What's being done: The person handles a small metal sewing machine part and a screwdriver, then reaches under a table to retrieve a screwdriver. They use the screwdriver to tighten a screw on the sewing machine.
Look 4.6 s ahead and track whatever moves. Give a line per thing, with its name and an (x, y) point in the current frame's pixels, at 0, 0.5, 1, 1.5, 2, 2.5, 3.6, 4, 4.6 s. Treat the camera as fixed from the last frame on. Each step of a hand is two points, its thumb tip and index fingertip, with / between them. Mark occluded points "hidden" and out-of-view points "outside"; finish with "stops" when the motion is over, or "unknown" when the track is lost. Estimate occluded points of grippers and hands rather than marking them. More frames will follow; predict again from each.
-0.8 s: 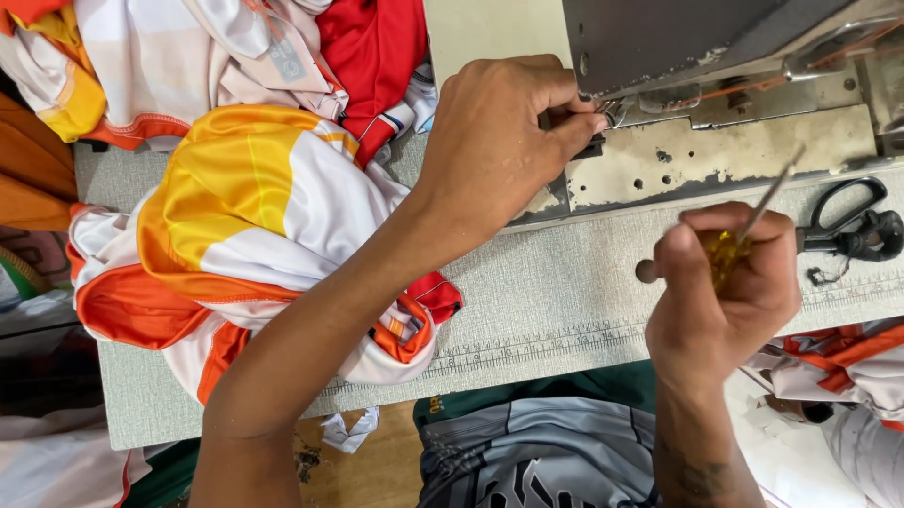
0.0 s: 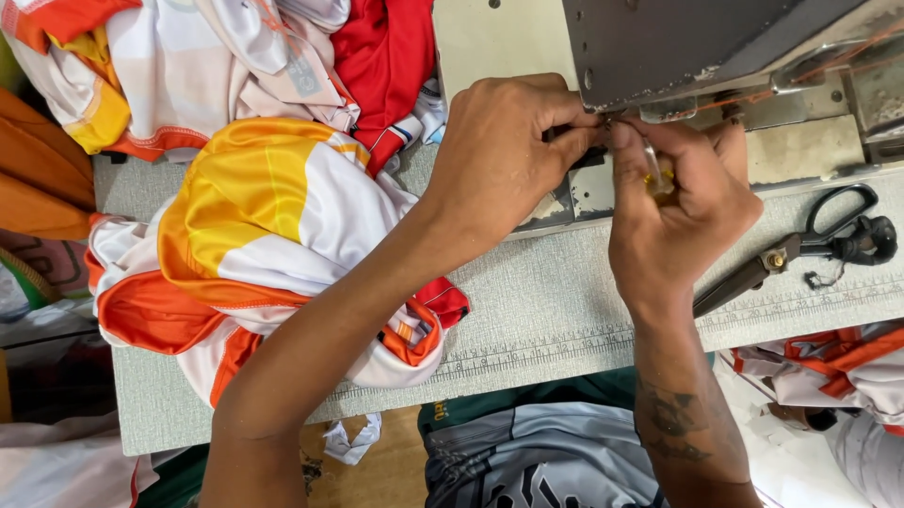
yellow-handled screwdriver: (655, 172) (728, 260) (697, 229) (729, 257) (731, 273) (721, 278) (700, 285) stops
thin metal sewing needle: hidden (675, 220) (644, 215) (664, 246) (661, 262) (661, 265) (646, 276) stops
thin metal sewing needle: hidden (596, 174) (624, 222) hidden hidden hidden hidden hidden hidden
left hand: (600, 132)/(602, 131) (599, 189)/(578, 207) (623, 229)/(610, 232) (615, 128)/(574, 138) (617, 115)/(609, 120) (607, 122)/(603, 119) (609, 134)/(608, 130) (601, 133)/(613, 127) (596, 135)/(611, 130)
right hand: (617, 129)/(628, 138) (673, 218)/(678, 223) (636, 217)/(636, 210) (680, 241)/(666, 245) (685, 257)/(675, 263) (681, 261)/(669, 267) (663, 272)/(648, 275) stops

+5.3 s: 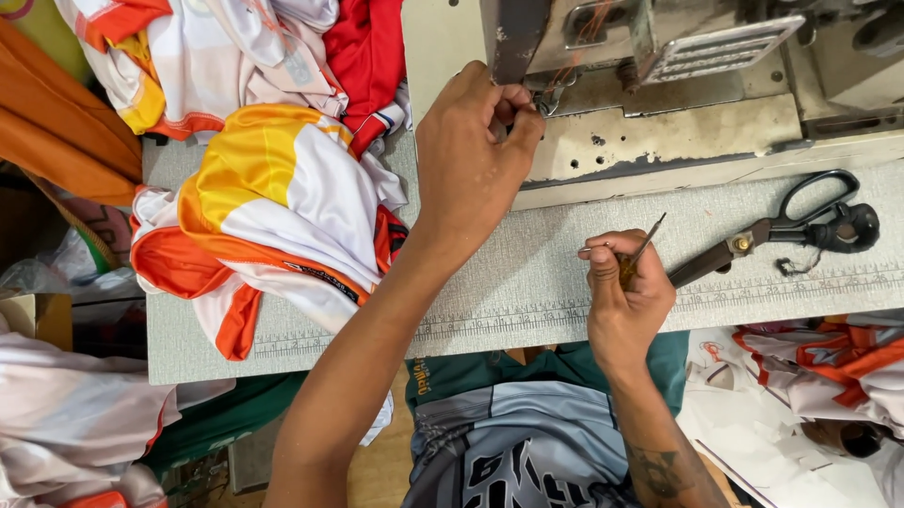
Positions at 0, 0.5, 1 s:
yellow-handled screwdriver: (633, 260) (638, 261) (714, 278)
thin metal sewing needle: (585, 250) (584, 255) (629, 277)
thin metal sewing needle: hidden (486, 103) (605, 247)
left hand: (526, 117)/(526, 113) (507, 130)/(499, 132) (607, 267)/(597, 266)
right hand: (600, 244)/(591, 247) (604, 249)/(593, 250) (646, 264)/(640, 264)

